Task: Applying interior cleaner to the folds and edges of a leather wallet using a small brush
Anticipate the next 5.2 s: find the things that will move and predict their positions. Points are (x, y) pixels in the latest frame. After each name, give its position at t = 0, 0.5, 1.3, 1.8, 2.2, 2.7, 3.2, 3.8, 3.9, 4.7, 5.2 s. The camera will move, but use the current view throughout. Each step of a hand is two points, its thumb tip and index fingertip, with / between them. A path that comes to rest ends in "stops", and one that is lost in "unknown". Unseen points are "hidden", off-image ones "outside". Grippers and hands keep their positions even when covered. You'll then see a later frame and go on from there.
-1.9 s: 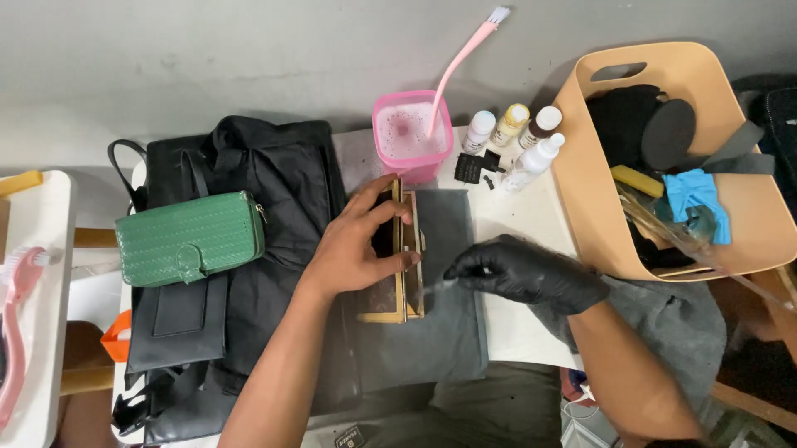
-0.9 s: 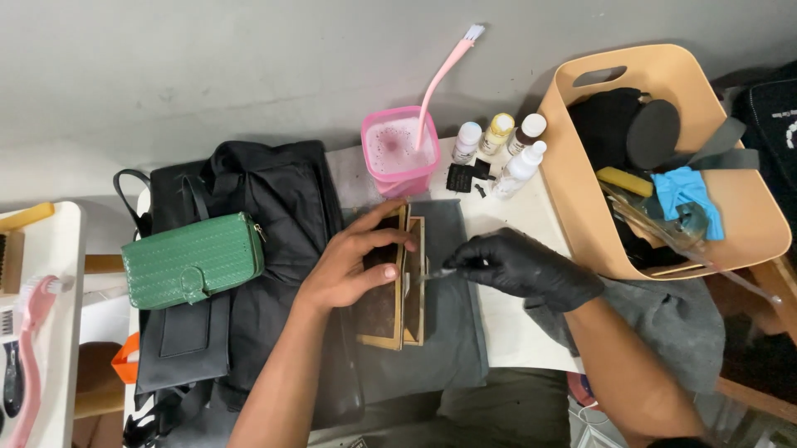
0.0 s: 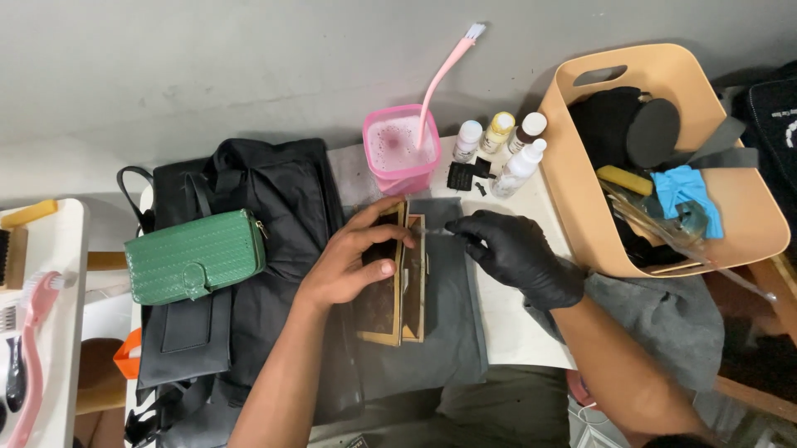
small clear-handled brush: (450, 233) (446, 235) (445, 278) (458, 193) (426, 152) (469, 201) (429, 243) (414, 248) (414, 267) (406, 297) (415, 292)
left hand: (400, 268)/(414, 241) (401, 272)/(415, 242) (409, 279)/(409, 243) (407, 276)/(406, 243) (392, 274)/(389, 242) stops
right hand: (465, 244)/(454, 230) (463, 244)/(456, 230) (451, 286)/(443, 278) (496, 213)/(482, 195) (439, 159)/(441, 159) (489, 212)/(480, 208) (434, 251)/(427, 232) (426, 254)/(430, 240) (431, 269)/(433, 257) (420, 297)/(432, 298) (426, 296)/(443, 293)

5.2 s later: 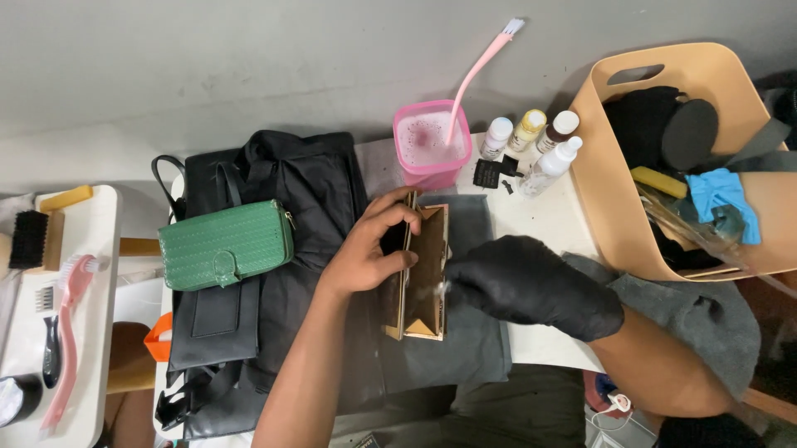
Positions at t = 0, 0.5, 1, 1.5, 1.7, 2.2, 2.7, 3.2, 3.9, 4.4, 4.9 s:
small clear-handled brush: (442, 287) (453, 278) (459, 267) (465, 254) (465, 273) (470, 230) (452, 236) (445, 264) (439, 245) (452, 243) (447, 292)
left hand: (418, 256)/(417, 235) (419, 257)/(418, 235) (419, 256)/(420, 236) (419, 257)/(420, 236) (420, 258)/(421, 236) (420, 259)/(422, 236) (417, 256)/(420, 233) (414, 257)/(430, 216) (412, 258)/(423, 205) stops
right hand: (454, 292)/(470, 289) (473, 281)/(482, 274) (479, 271)/(492, 269) (489, 261)/(491, 254) (493, 274)/(494, 269) (494, 238)/(485, 231) (472, 248)/(472, 243) (466, 275)/(466, 273) (454, 260)/(453, 252) (477, 258)/(469, 242) (467, 292)/(460, 282)

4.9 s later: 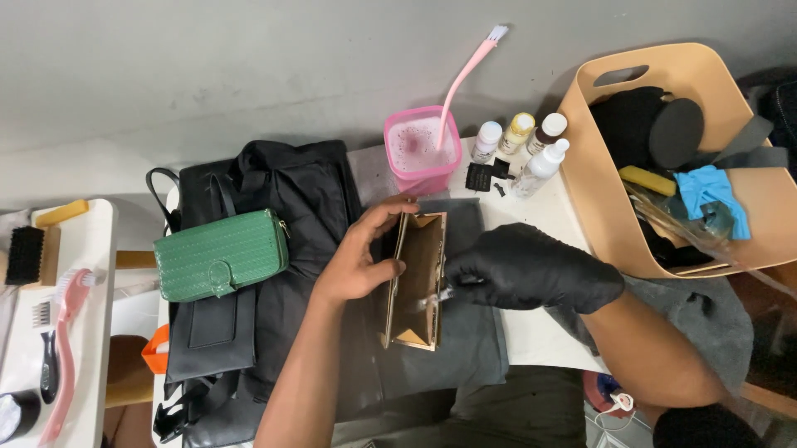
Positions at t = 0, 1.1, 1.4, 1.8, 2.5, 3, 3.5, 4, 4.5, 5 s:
small clear-handled brush: (441, 296) (468, 238) (464, 224) (449, 229) (473, 158) (454, 139) (459, 269) (454, 254) stops
left hand: (406, 264)/(415, 211) (412, 269)/(419, 233) (411, 266)/(416, 234) (408, 269)/(414, 234) (409, 267)/(414, 234) (410, 266)/(411, 235) (414, 264)/(416, 205) (422, 270)/(426, 231) stops
right hand: (460, 296)/(453, 286) (485, 242)/(483, 236) (490, 232)/(485, 227) (456, 237)/(453, 229) (500, 171)/(500, 154) (469, 152)/(472, 156) (490, 266)/(476, 252) (469, 264)/(458, 248) (468, 269)/(450, 246) (476, 266)/(459, 249)

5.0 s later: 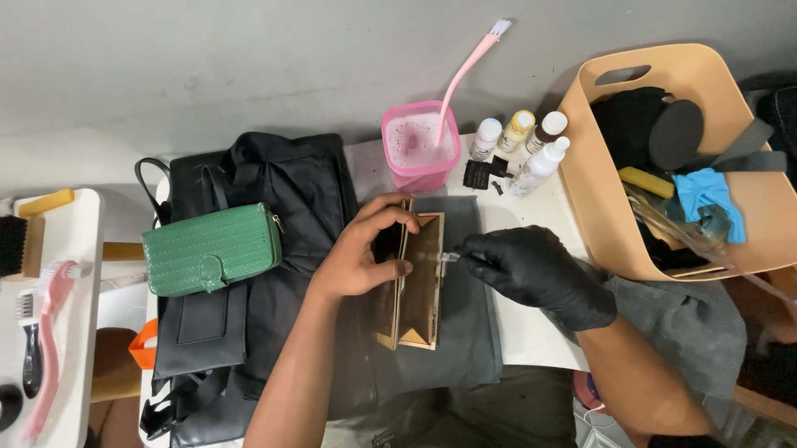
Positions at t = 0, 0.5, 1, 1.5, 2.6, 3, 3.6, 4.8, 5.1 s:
small clear-handled brush: (450, 256) (456, 296) (457, 325) (458, 334) (437, 327) (434, 295) (440, 249) (471, 279) (471, 287)
left hand: (414, 267)/(415, 232) (413, 269)/(413, 234) (414, 269)/(414, 234) (415, 271)/(416, 236) (410, 268)/(414, 232) (395, 265)/(404, 230) (406, 269)/(412, 234) (422, 275)/(422, 235) (422, 276)/(423, 237)
right hand: (472, 266)/(454, 249) (478, 299)/(465, 283) (485, 336)/(468, 317) (490, 345)/(476, 327) (454, 331)/(446, 316) (451, 309)/(445, 292) (458, 257)/(454, 245) (496, 287)/(486, 274) (493, 291)/(476, 277)

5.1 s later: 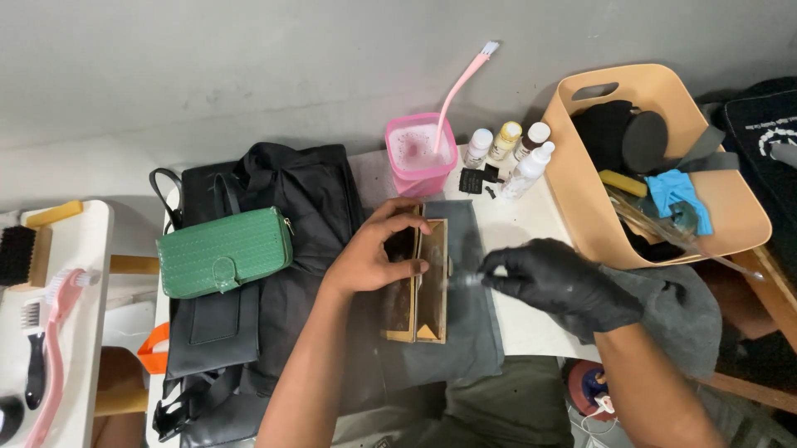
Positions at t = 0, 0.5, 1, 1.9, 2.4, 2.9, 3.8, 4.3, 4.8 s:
small clear-handled brush: (473, 280) (464, 236) (450, 259) (471, 236) (461, 251) (458, 234) (469, 262) (470, 270) (470, 271)
right hand: (494, 282)/(477, 270) (482, 246)/(476, 234) (459, 264)/(457, 249) (486, 243)/(483, 235) (475, 255)/(473, 247) (470, 243)/(478, 237) (494, 265)/(497, 264) (496, 271)/(497, 268) (497, 273)/(496, 275)

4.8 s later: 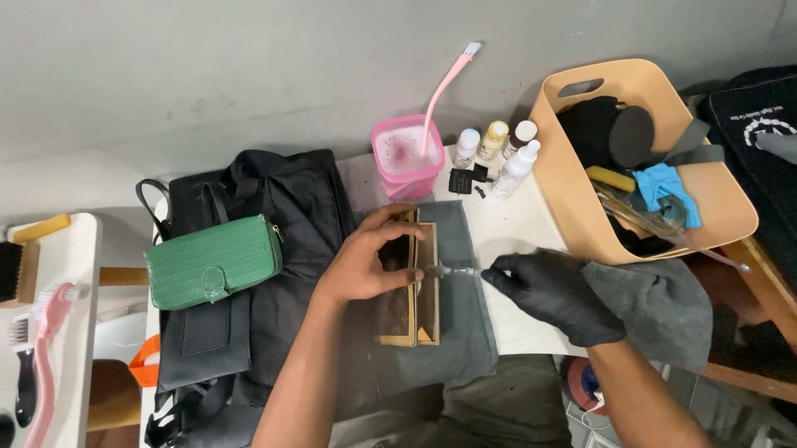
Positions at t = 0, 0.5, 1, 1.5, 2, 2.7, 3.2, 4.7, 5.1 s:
small clear-handled brush: (462, 271) (447, 317) (442, 328) (435, 326) (446, 313) (468, 284) (471, 283) (462, 253) (449, 276)
left hand: (422, 277)/(425, 231) (418, 275)/(421, 233) (411, 282)/(412, 242) (410, 282)/(413, 242) (411, 281)/(414, 241) (418, 286)/(419, 242) stops
right hand: (488, 273)/(488, 275) (466, 315)/(462, 304) (464, 335)/(466, 328) (451, 333)/(444, 326) (462, 324)/(468, 318) (491, 297)/(484, 290) (496, 293)/(489, 286) (473, 266)/(467, 256) (464, 285)/(450, 271)

